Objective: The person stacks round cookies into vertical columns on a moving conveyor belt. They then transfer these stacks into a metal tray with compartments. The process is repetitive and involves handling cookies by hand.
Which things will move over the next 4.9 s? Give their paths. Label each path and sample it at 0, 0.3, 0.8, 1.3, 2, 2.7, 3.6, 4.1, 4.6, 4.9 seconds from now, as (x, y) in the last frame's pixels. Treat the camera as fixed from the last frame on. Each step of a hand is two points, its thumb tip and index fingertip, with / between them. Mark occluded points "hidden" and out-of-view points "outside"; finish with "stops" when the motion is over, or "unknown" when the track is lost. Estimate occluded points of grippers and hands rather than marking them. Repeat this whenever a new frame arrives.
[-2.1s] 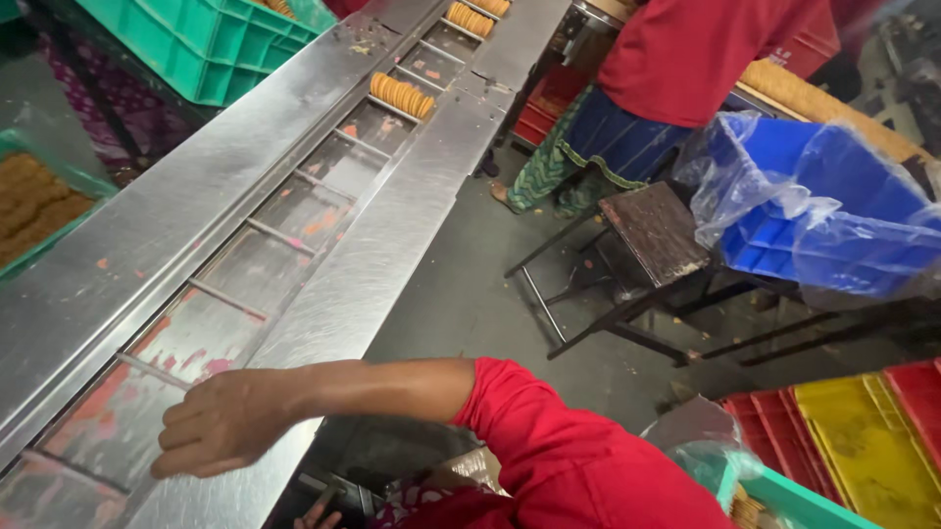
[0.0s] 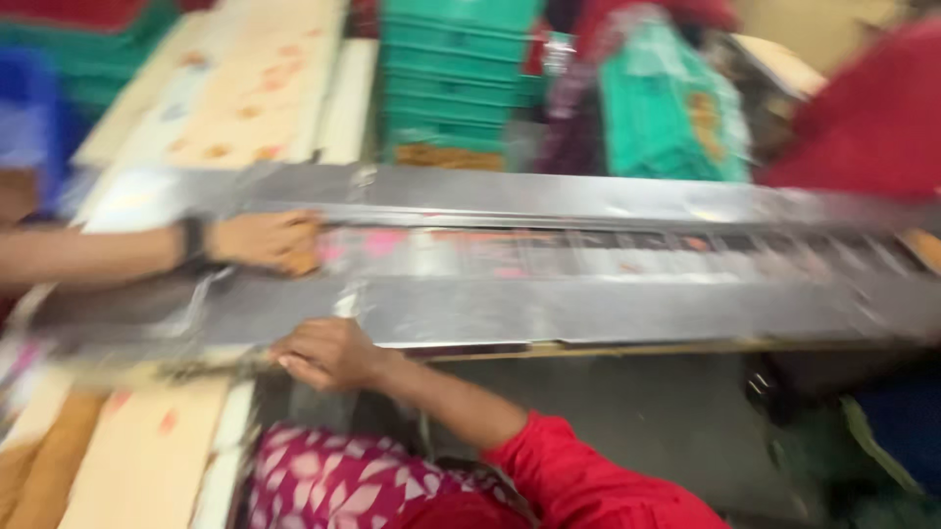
stack of round cookies: hidden hidden outside outside outside outside (436, 199) (523, 180) stops
stack of round cookies: hidden hidden outside outside outside outside (256, 323) (444, 194) (474, 219) (474, 219)
stack of round cookies: hidden hidden hidden hidden hidden hidden hidden hidden (377, 283) (302, 401)
right hand: (287, 371)/(280, 363) outside outside outside outside outside (437, 221)/(413, 193) (475, 201)/(441, 172) (468, 197)/(440, 171) (276, 389)/(239, 377)

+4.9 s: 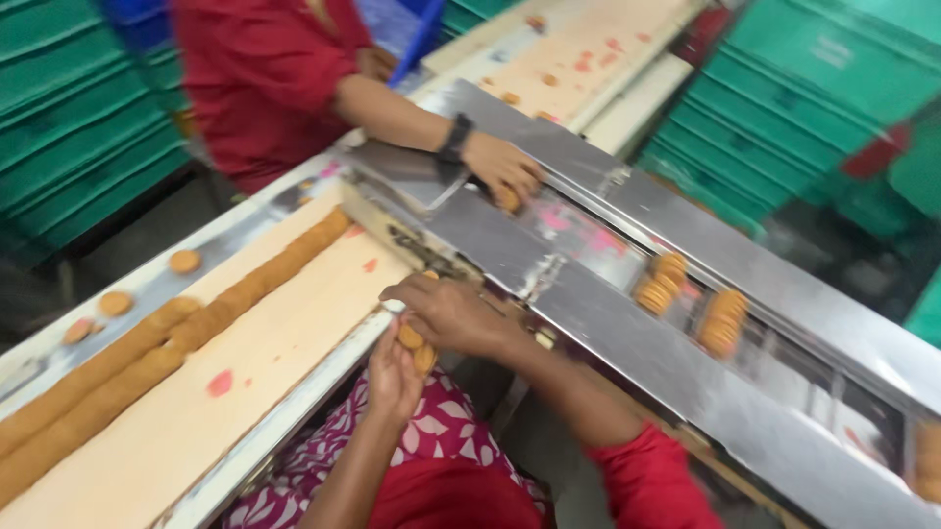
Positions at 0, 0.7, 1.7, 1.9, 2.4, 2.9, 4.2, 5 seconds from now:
stack of round cookies: (418, 345) (233, 474) (261, 389) (258, 400) (187, 464) (231, 454) (559, 227) hidden
stack of round cookies: hidden hidden hidden hidden hidden hidden (181, 437) (208, 424)
left hand: (393, 319)/(415, 311) (232, 456)/(239, 445) outside outside (213, 479)/(146, 468) outside (208, 433)/(189, 424) (218, 444)/(193, 417)
right hand: (406, 326)/(385, 300) (225, 473)/(206, 445) (268, 398)/(249, 380) (261, 410)/(239, 395) (197, 471)/(181, 437) (227, 478)/(218, 455) (560, 231)/(558, 207) (209, 427)/(182, 413)

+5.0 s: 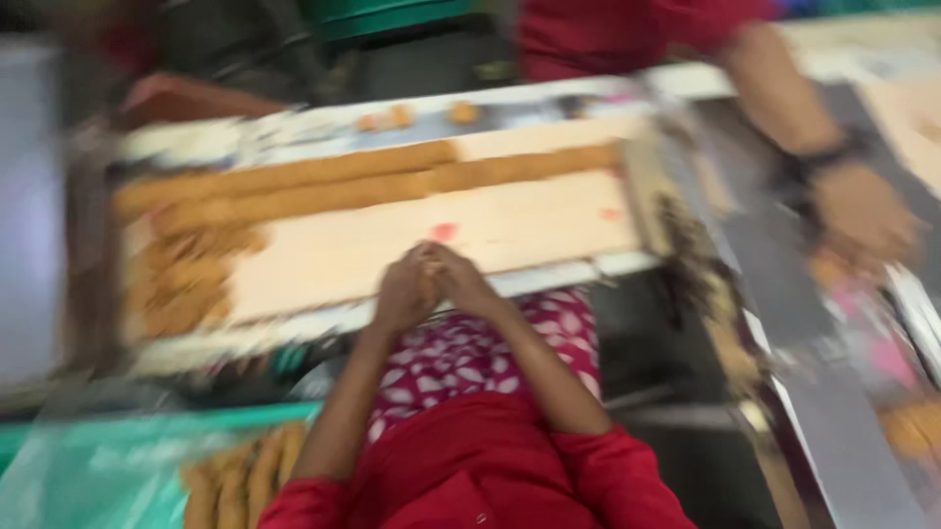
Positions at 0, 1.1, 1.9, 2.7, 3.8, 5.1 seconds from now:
stack of round cookies: (431, 267) (456, 277) (487, 268) (433, 269) (893, 257) hidden
stack of round cookies: hidden hidden hidden hidden (449, 283) (422, 302)
left hand: (428, 287)/(426, 254) (389, 274)/(379, 256) (267, 236)/(221, 217) (434, 288)/(417, 251) (460, 292)/(451, 267) (409, 279)/(419, 270)
right hand: (430, 270)/(421, 246) (457, 272)/(455, 257) (483, 275)/(483, 254) (449, 287)/(435, 248) (870, 280)/(891, 234) (424, 297)/(419, 278)

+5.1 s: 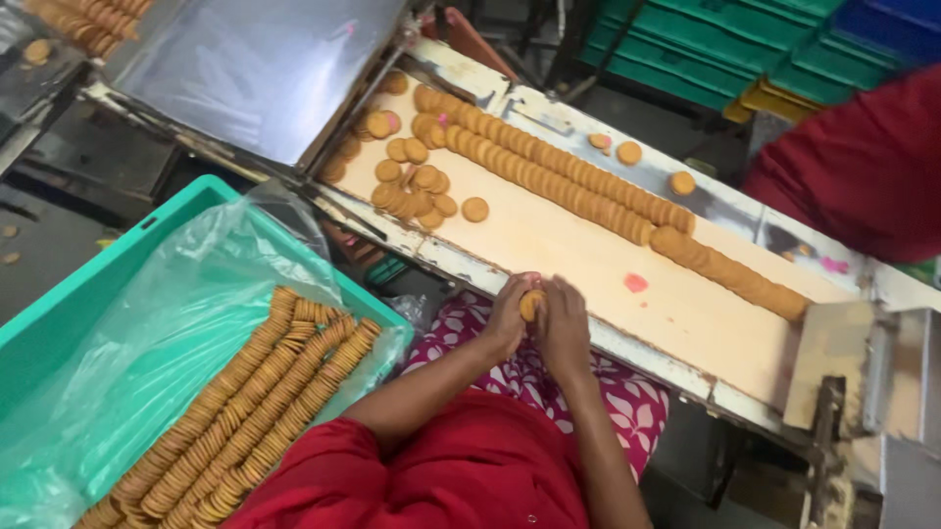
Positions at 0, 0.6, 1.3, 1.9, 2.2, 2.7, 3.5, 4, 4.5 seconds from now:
stack of round cookies: (531, 304) (617, 303) (528, 305) (610, 280) (614, 287) (543, 291) (641, 298) (621, 298) (624, 306)
left hand: (527, 277)/(538, 274) (423, 223)/(407, 187) (514, 285)/(537, 290) (456, 241)/(441, 203) (441, 208)/(437, 184) (536, 282)/(544, 269) (450, 207)/(450, 184) (560, 261)/(563, 257) (612, 305)/(625, 293)
right hand: (541, 301)/(545, 282) (619, 298)/(620, 287) (529, 304)/(540, 283) (602, 287)/(616, 264) (606, 297)/(621, 273) (564, 295)/(555, 279) (626, 308)/(643, 285) (614, 304)/(628, 285) (633, 312)/(639, 293)

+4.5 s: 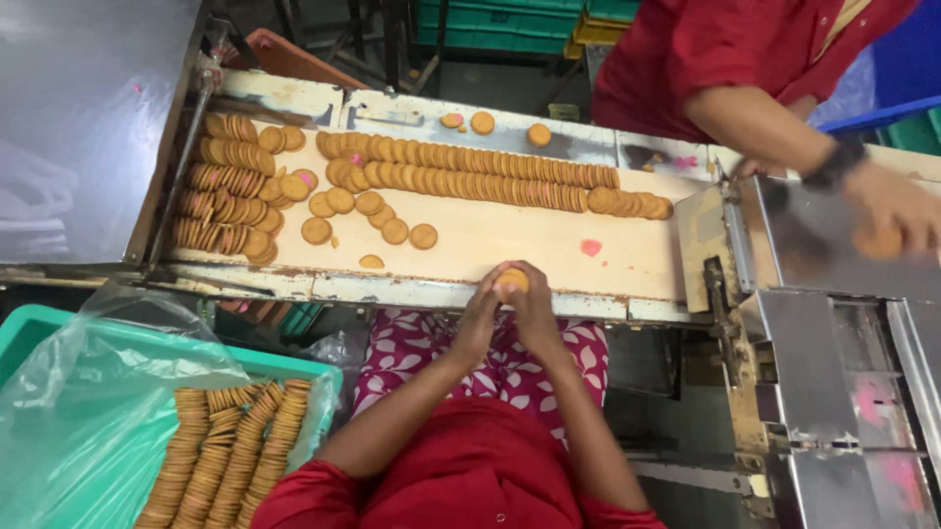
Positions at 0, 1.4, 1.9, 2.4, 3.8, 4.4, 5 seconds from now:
stack of round cookies: (512, 282) outside outside hidden hidden hidden hidden
stack of round cookies: hidden (472, 254) (444, 281) (516, 277) (533, 249) (470, 224) (535, 234)
left hand: (495, 287)/(507, 270) (459, 259)/(464, 252) (442, 289)/(444, 266) (411, 305)/(410, 285) (415, 214)/(402, 208) (449, 241)/(441, 215) (419, 219)/(402, 196)
right hand: (517, 285)/(518, 265) outside (507, 298)/(507, 275) (518, 270)/(515, 262) (536, 244)/(529, 232) (466, 234)/(468, 209) (530, 248)/(531, 227)

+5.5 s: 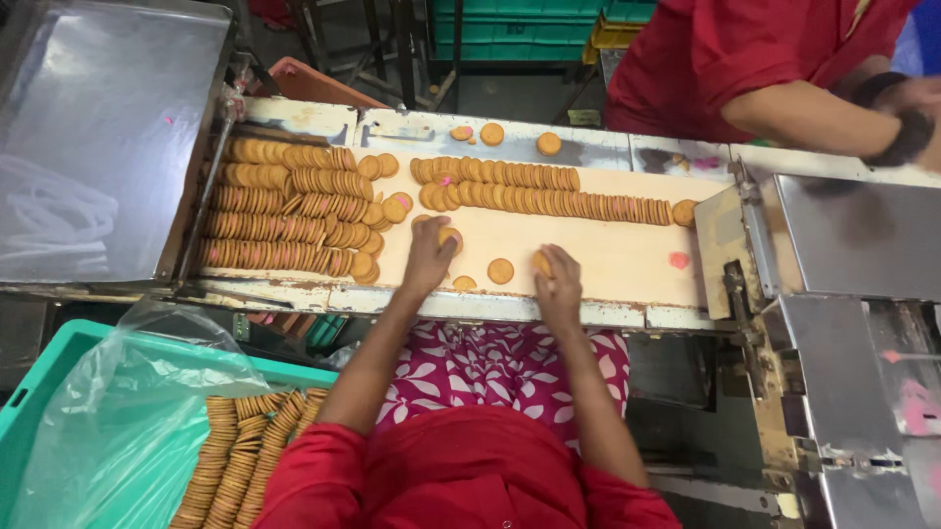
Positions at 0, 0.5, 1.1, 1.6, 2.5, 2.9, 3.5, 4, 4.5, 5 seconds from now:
stack of round cookies: (543, 263) (490, 277) (495, 292) (516, 298) (548, 293) (545, 300) (477, 264) (439, 262) (450, 273) (466, 275)
row of round cookies: hidden hidden hidden hidden (368, 275) (368, 275) (373, 266) (369, 253) (385, 268) (401, 270)
left hand: (454, 238)/(447, 219) (461, 265)/(490, 264) (480, 277)/(485, 268) (499, 296)/(509, 282) (518, 302)/(515, 262) (527, 330)/(532, 276) (436, 293)/(428, 253) (391, 283)/(375, 243) (379, 284)/(381, 258) (429, 300)/(420, 265)
right hand: (535, 267)/(539, 244) (478, 297)/(474, 268) (487, 308)/(487, 267) (522, 301)/(515, 275) (576, 296)/(561, 276) (557, 301)/(545, 280) (470, 276)/(468, 249) (429, 289)/(431, 248) (440, 296)/(449, 254) (445, 298)/(452, 261)

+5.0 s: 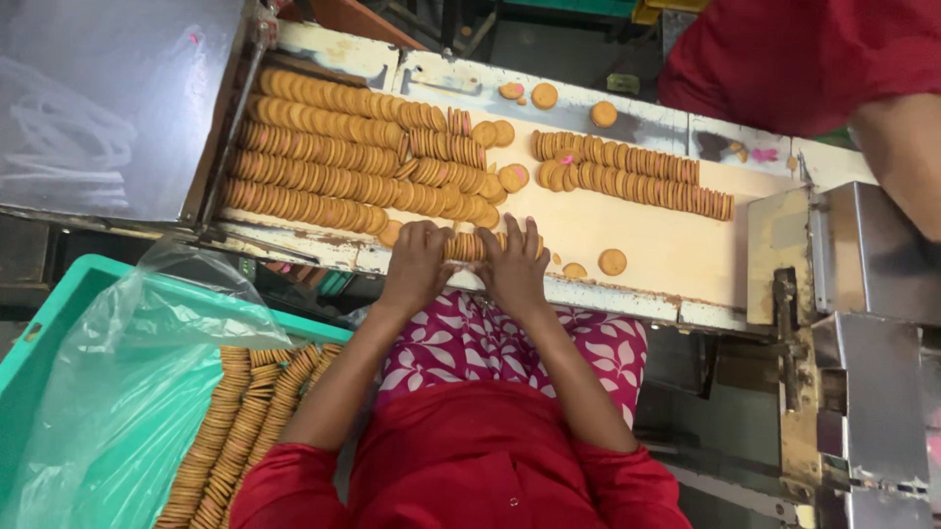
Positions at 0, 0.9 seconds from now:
left hand: (456, 271)/(451, 233) (467, 283)/(468, 224)

